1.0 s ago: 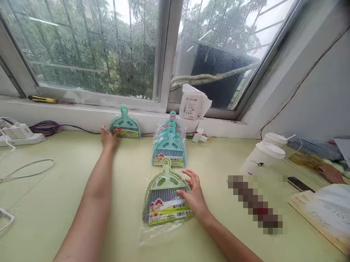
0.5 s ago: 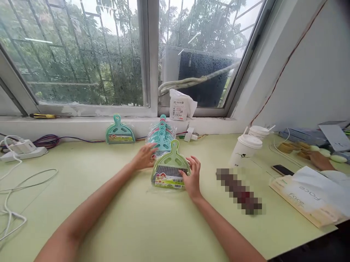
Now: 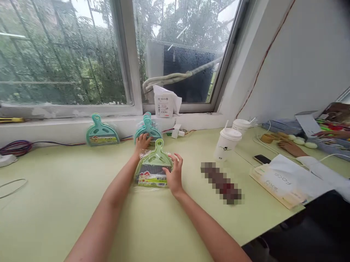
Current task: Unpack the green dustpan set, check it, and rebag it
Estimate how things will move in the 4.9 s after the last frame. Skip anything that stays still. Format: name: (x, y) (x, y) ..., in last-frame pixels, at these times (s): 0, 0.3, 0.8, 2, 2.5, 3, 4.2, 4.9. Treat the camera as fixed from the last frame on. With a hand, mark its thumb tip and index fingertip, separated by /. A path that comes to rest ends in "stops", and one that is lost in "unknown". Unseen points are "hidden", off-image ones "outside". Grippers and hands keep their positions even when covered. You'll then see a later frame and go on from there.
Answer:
green dustpan: (155, 166) (156, 166) (158, 166) (153, 169) (139, 165) (152, 171) (147, 175) (140, 173)
green hand brush with grey bristles: (155, 166) (156, 167) (158, 166) (153, 170) (139, 166) (152, 171) (148, 175) (141, 175)
colorful label card: (153, 179) (154, 179) (156, 179) (154, 186) (147, 175) (160, 179) (159, 182) (156, 188)
clear plastic bag: (154, 172) (154, 172) (157, 171) (153, 176) (142, 172) (154, 177) (95, 179) (34, 199)
left hand: (149, 144)/(153, 138) (148, 144)/(150, 139) (151, 140)/(151, 132) (147, 170)/(146, 168) (132, 168)/(130, 166) (140, 176)/(149, 175) (73, 179)/(62, 177) (131, 168)/(133, 167)
right hand: (166, 168)/(168, 156) (166, 168)/(168, 156) (167, 168)/(168, 155) (166, 168)/(165, 158) (156, 177)/(153, 178) (162, 173)/(166, 168) (160, 176)/(163, 171) (160, 178)/(162, 183)

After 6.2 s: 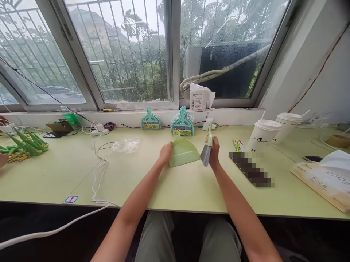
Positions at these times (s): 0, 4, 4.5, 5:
green dustpan: (183, 151) (194, 162) stops
green hand brush with grey bristles: (207, 147) (194, 161) stops
right hand: (211, 139)/(205, 142) (189, 154)/(188, 152) stops

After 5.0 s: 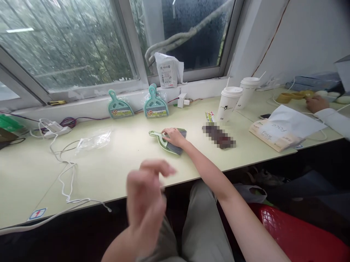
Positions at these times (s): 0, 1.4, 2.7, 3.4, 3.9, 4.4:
green dustpan: (171, 142) (158, 136) (148, 127) (146, 126) (142, 129) (156, 127)
green hand brush with grey bristles: (171, 140) (157, 135) (149, 128) (148, 127) (144, 129) (158, 127)
colorful label card: (210, 117) (210, 117) (206, 117) (182, 119) (168, 132) (159, 127)
right hand: (164, 137)/(162, 134) (158, 124)/(157, 122) (188, 116)/(193, 113) (179, 120)/(179, 120) (166, 134)/(166, 130) (157, 129)/(157, 123)

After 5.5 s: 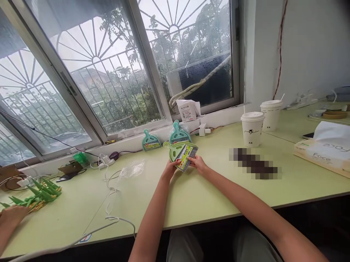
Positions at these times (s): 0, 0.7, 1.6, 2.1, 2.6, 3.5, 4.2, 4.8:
green dustpan: (181, 154) (189, 154) (185, 161) (184, 158) (185, 153) (183, 150) (184, 146) (187, 146)
green hand brush with grey bristles: (182, 154) (190, 154) (186, 161) (184, 157) (185, 153) (183, 150) (184, 148) (187, 146)
colorful label card: (185, 156) (192, 155) (188, 161) (186, 158) (187, 155) (188, 154) (189, 152) (191, 149)
clear plastic bag: (132, 170) (159, 162) (160, 164) (168, 153) (173, 147) (175, 146) (177, 144) (183, 145)
left hand: (181, 162)/(180, 155) (161, 168)/(165, 162) (163, 168)/(166, 162) (168, 161)/(173, 154) (173, 158)/(174, 150) (182, 158)/(180, 154) (184, 156)/(183, 152) (185, 155)/(193, 156)
right hand: (187, 157)/(187, 155) (194, 157)/(195, 155) (192, 161)/(191, 159) (190, 159)/(190, 157) (190, 157)/(191, 155) (190, 156)/(192, 153) (189, 154)/(193, 151) (191, 151)/(195, 149)

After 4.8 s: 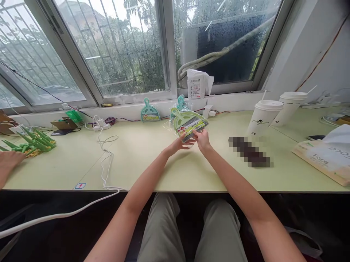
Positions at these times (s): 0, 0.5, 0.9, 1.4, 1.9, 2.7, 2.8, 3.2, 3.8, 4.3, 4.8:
green dustpan: (188, 123) (190, 121) (187, 123) (187, 124) (186, 125) (180, 127) (179, 129) (183, 132) (182, 131) (183, 128) (181, 125)
green hand brush with grey bristles: (188, 124) (190, 122) (187, 124) (187, 125) (187, 125) (180, 127) (179, 129) (183, 132) (182, 131) (183, 128) (181, 127)
colorful label card: (191, 127) (191, 126) (189, 128) (189, 130) (189, 130) (181, 131) (181, 132) (186, 136) (184, 137) (184, 135) (182, 133)
clear plastic bag: (184, 122) (189, 123) (186, 125) (187, 126) (186, 127) (179, 128) (179, 130) (183, 133) (182, 133) (183, 130) (181, 127)
left hand: (185, 131)/(192, 135) (188, 134)/(191, 131) (185, 134)/(184, 131) (186, 136)/(185, 131) (186, 135)/(184, 131) (173, 135)/(174, 133) (172, 136)/(174, 134) (179, 141)/(181, 140) (179, 141)/(180, 140) (179, 139)/(175, 131) (174, 136)/(172, 131)
right hand: (191, 129)/(196, 128) (192, 128)/(198, 124) (189, 131)/(195, 128) (191, 131)/(195, 128) (189, 133)/(194, 129) (198, 129)/(195, 129) (198, 129)/(195, 130) (200, 128)/(198, 130) (196, 133)/(196, 128) (197, 134)/(197, 130) (190, 134)/(194, 128)

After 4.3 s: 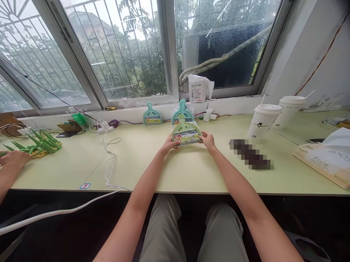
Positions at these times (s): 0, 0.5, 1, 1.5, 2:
green dustpan: (185, 131) (183, 128) (181, 132) (145, 125) (152, 117)
green hand brush with grey bristles: (185, 131) (183, 130) (181, 132) (146, 125) (152, 117)
colorful label card: (186, 138) (183, 136) (180, 139) (147, 130) (153, 123)
clear plastic bag: (185, 132) (183, 130) (181, 133) (146, 125) (152, 118)
left hand: (181, 142)/(177, 134) (176, 139)/(174, 134) (170, 137)/(169, 133) (140, 131)/(139, 130) (147, 123)/(143, 120)
right hand: (199, 136)/(198, 133) (192, 137)/(195, 131) (192, 139)/(192, 135) (188, 141)/(186, 143) (189, 137)/(188, 140)

